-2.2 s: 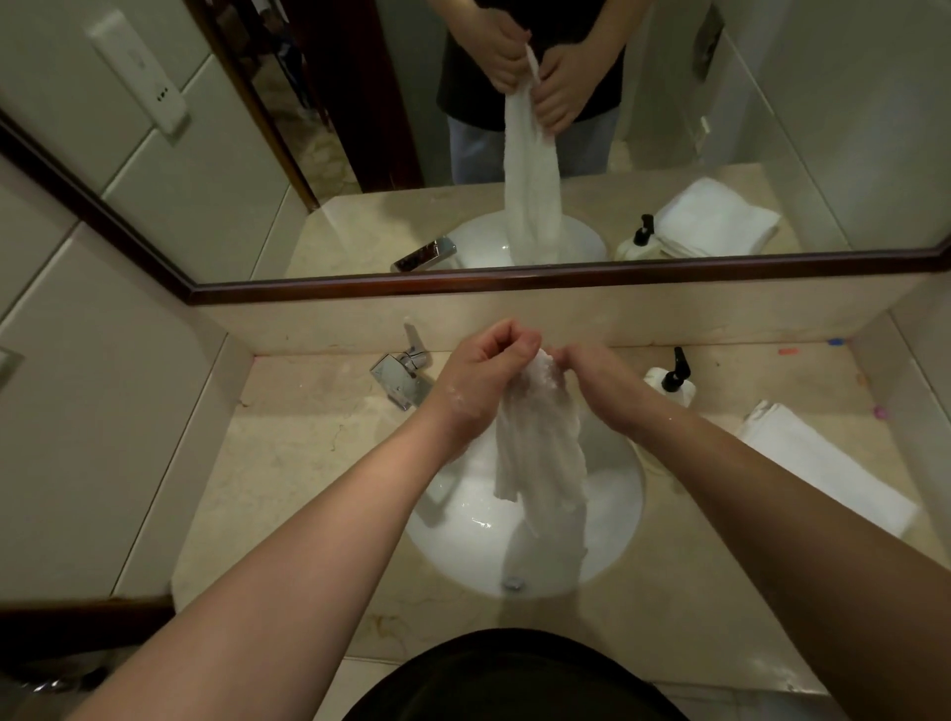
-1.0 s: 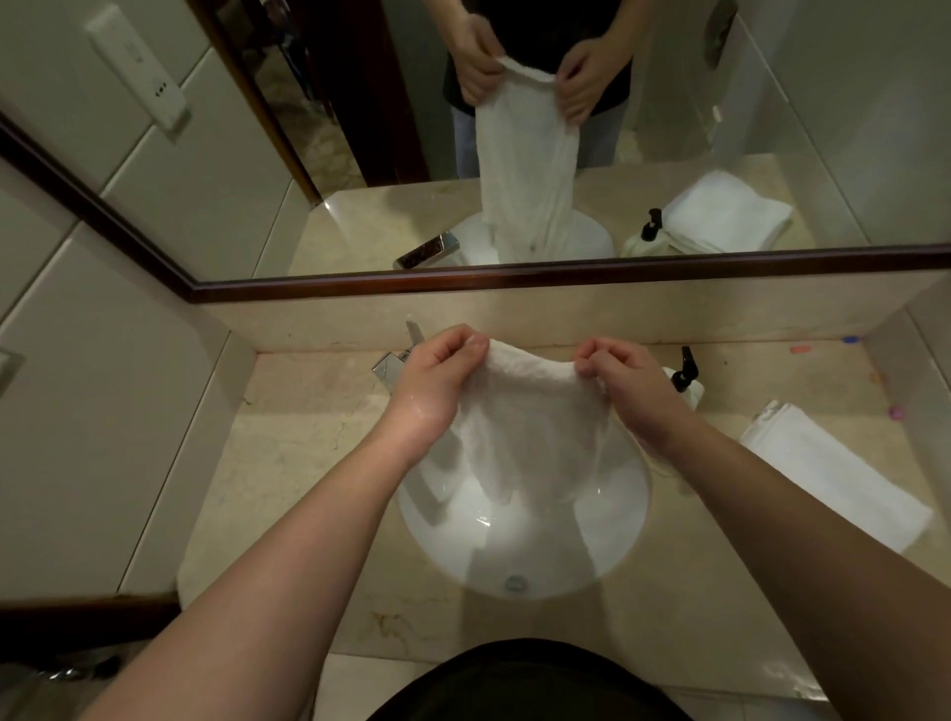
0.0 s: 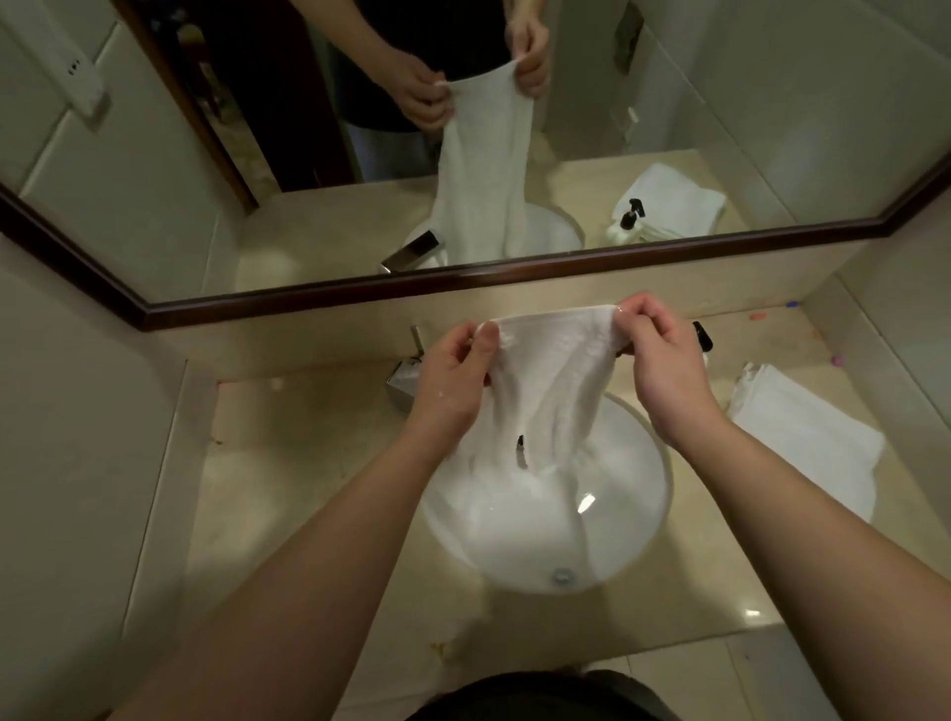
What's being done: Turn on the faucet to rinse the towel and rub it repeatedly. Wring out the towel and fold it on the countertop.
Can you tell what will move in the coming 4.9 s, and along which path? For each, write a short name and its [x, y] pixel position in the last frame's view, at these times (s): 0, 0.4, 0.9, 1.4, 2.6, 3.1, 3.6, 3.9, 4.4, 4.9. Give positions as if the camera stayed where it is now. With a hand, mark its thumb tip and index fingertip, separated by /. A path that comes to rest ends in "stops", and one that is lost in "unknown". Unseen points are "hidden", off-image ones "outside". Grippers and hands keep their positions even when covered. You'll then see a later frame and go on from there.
wet white towel: [545, 387] [532, 425] [537, 460] [524, 462] [520, 445] [516, 443] [516, 443] [509, 438] [510, 442] [505, 447]
left hand: [490, 320]/[501, 348] [495, 384]/[501, 405] [493, 421]/[494, 441] [508, 462]/[489, 456] [519, 436]/[502, 423] [505, 419]/[493, 429] [499, 410]/[486, 420] [491, 407]/[492, 415] [501, 411]/[501, 413] [484, 422]/[489, 416]
right hand: [618, 316]/[614, 337] [590, 380]/[587, 398] [567, 420]/[564, 428] [538, 460]/[549, 459] [523, 437]/[526, 420] [518, 421]/[523, 425] [519, 411]/[518, 429] [520, 414]/[523, 417] [521, 415]/[511, 420] [510, 420]/[503, 422]

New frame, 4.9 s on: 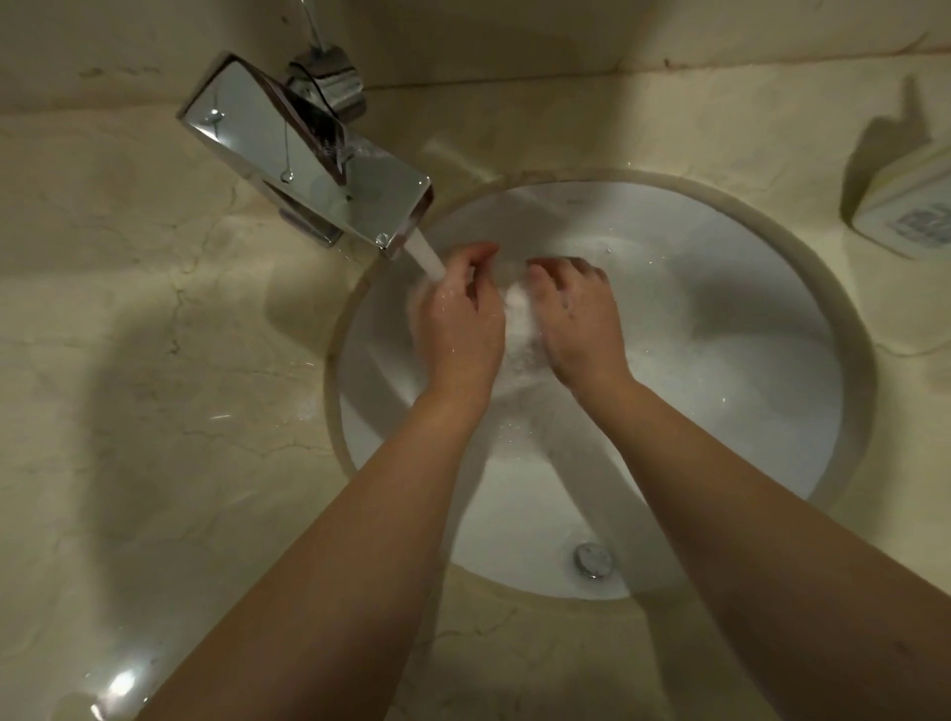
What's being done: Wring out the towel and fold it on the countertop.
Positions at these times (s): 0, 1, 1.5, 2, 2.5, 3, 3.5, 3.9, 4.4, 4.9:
wet white towel: [519, 320] [515, 292] [510, 313] [462, 310] [477, 329] [492, 303] [501, 282] [496, 299] [496, 327] [480, 315]
left hand: [480, 265]/[493, 252] [490, 264]/[499, 275] [481, 268]/[485, 289] [418, 278]/[446, 290] [460, 291]/[435, 282] [489, 287]/[476, 288] [491, 271]/[484, 306] [495, 288]/[428, 304] [467, 272]/[463, 307] [444, 279]/[444, 303]
right hand: [535, 266]/[521, 268] [522, 253]/[528, 283] [521, 267]/[519, 278] [449, 267]/[476, 245] [485, 285]/[482, 259] [479, 272]/[504, 261] [504, 243]/[518, 244] [518, 249]/[524, 253] [529, 284]/[529, 255] [501, 266]/[504, 265]

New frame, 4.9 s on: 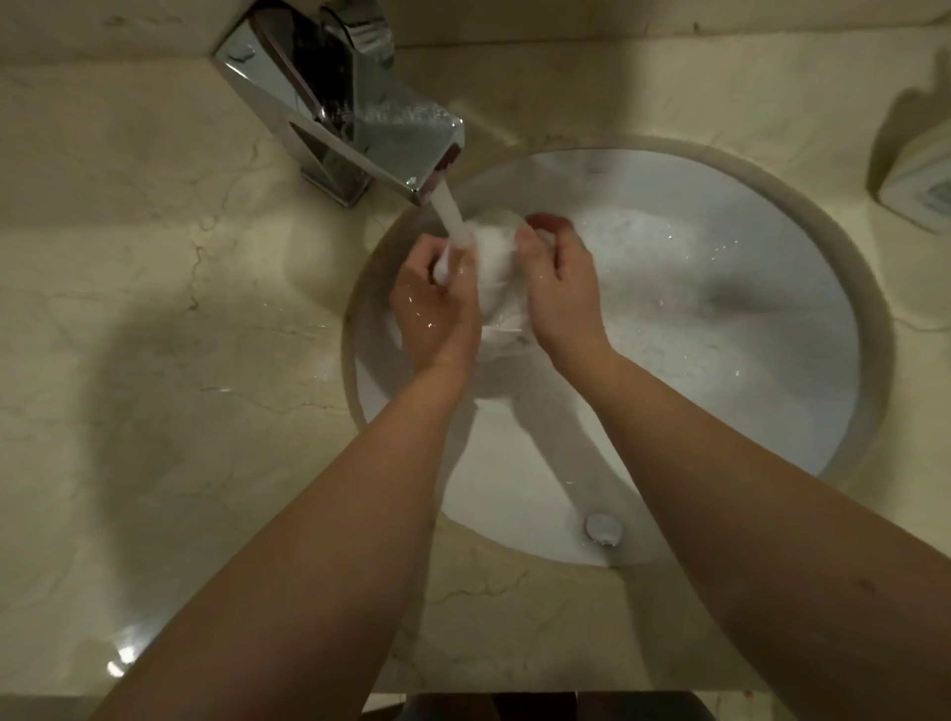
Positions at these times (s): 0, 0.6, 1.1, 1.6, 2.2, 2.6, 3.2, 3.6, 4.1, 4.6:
wet white towel: [498, 282] [514, 277] [518, 271] [523, 266] [514, 287] [497, 275] [497, 285] [514, 275] [516, 251] [519, 269]
left hand: [463, 244]/[463, 268] [483, 246]/[502, 271] unknown
right hand: [521, 233]/[522, 234] [506, 251]/[517, 255] unknown

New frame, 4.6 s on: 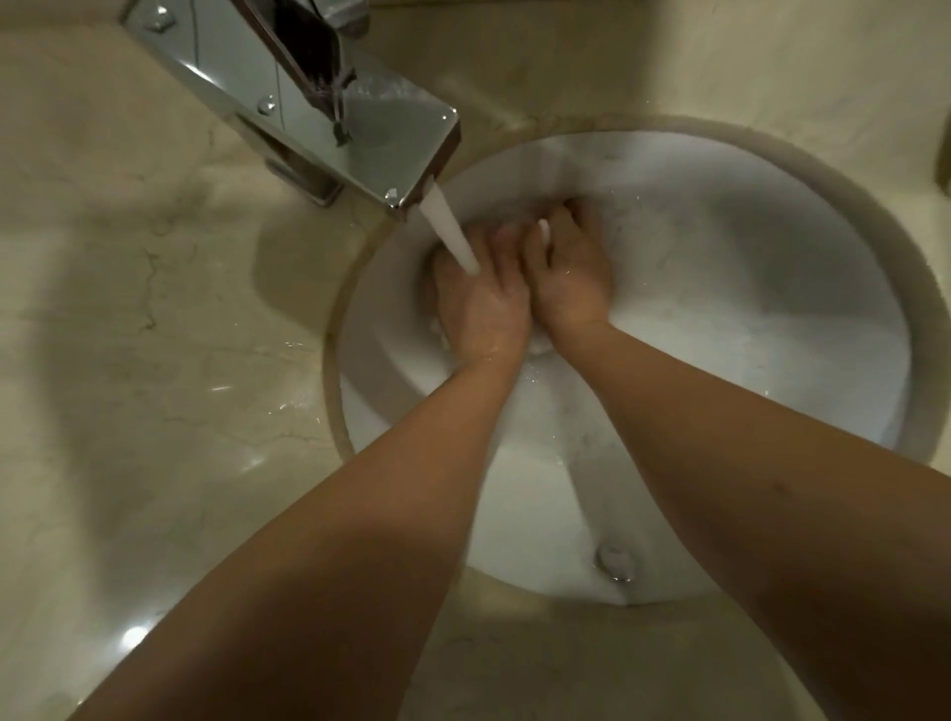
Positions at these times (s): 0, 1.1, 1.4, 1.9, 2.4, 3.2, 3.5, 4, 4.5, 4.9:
wet white towel: [523, 268] [493, 297] [477, 298] [501, 281] [530, 257] [507, 265] [493, 287] [490, 291] [496, 280] [518, 262]
left hand: [500, 227]/[484, 245] [457, 253]/[455, 248] [436, 263]/[458, 259] [477, 258]/[489, 244] [502, 226]/[507, 235] [483, 253]/[447, 293] [445, 243]/[484, 269] [445, 239]/[441, 260] [463, 247]/[482, 247] [496, 216]/[516, 260]
right hand: [531, 223]/[535, 230] [507, 238]/[512, 226] [485, 254]/[482, 228] [491, 248]/[506, 228] [498, 236]/[532, 242] [525, 232]/[536, 249] [510, 218]/[529, 229] [523, 238]/[512, 237] [499, 237]/[516, 217] [513, 253]/[539, 237]

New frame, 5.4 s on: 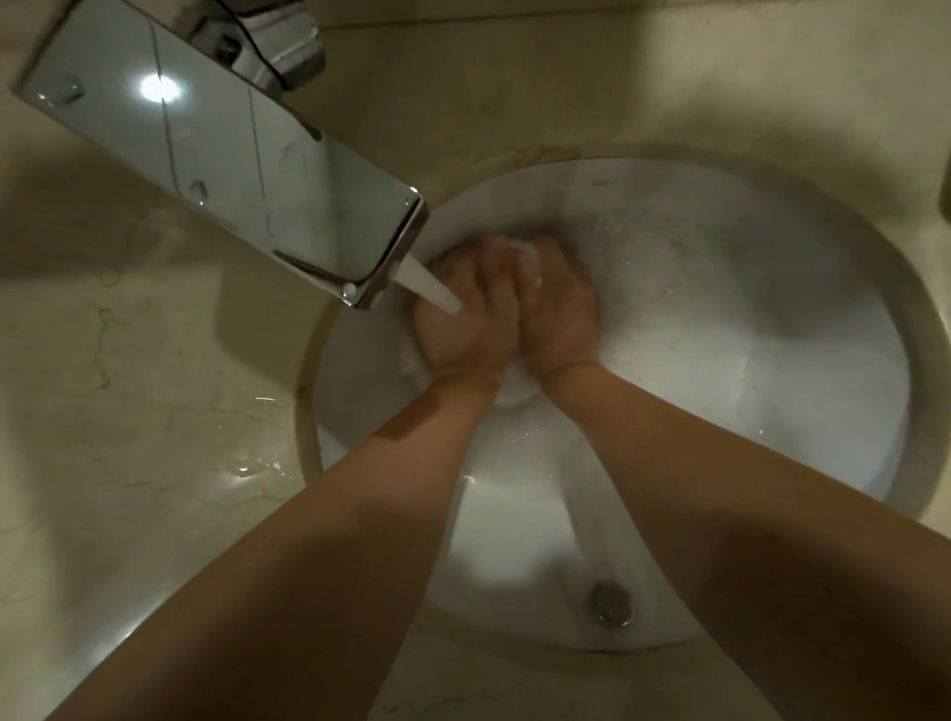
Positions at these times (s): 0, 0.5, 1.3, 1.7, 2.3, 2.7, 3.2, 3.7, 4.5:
wet white towel: [513, 290] [516, 305] [473, 333] [470, 332] [497, 306] [516, 295] [520, 276] [505, 287] [482, 326]
left hand: [487, 242]/[494, 262] [505, 238]/[494, 250] [424, 310]/[436, 325] [425, 290]/[429, 292] [458, 252]/[480, 263] [475, 245]/[501, 263] [470, 235]/[485, 252] [470, 260]/[468, 260] [434, 313]/[455, 332]
right hand: [517, 253]/[522, 267] [529, 253]/[523, 270] [478, 288]/[523, 252] [482, 281]/[511, 249] [489, 307]/[503, 259] [490, 289]/[534, 255] [508, 262]/[533, 251] [501, 302]/[524, 240] [507, 286]/[516, 268]

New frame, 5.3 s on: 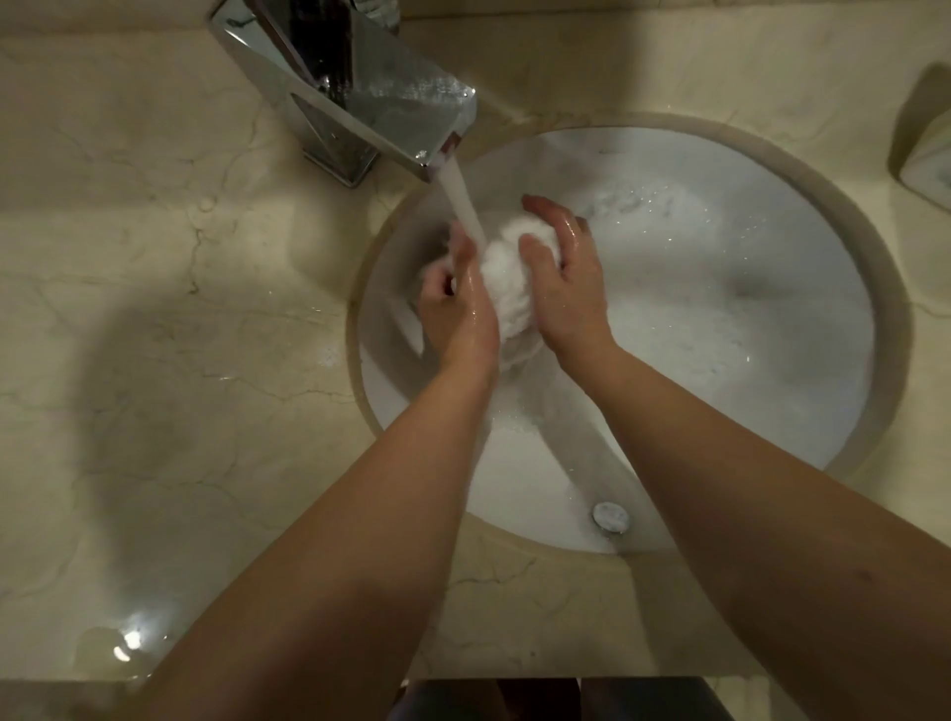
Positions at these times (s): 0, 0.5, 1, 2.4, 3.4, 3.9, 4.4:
wet white towel: [508, 288] [503, 275] [509, 274] [542, 242] [510, 251] [499, 271] [496, 277]
left hand: [463, 232]/[478, 255] [455, 239]/[456, 259] [479, 225]/[476, 241] [517, 213]/[521, 230] [530, 242]/[460, 259] [470, 219]/[468, 240] [461, 222]/[469, 244]
right hand: [527, 241]/[526, 205] [530, 258]/[539, 235] [548, 221]/[525, 252] [542, 227]/[552, 222] [548, 224]/[549, 244] [536, 231]/[520, 235] [513, 233]/[513, 220]

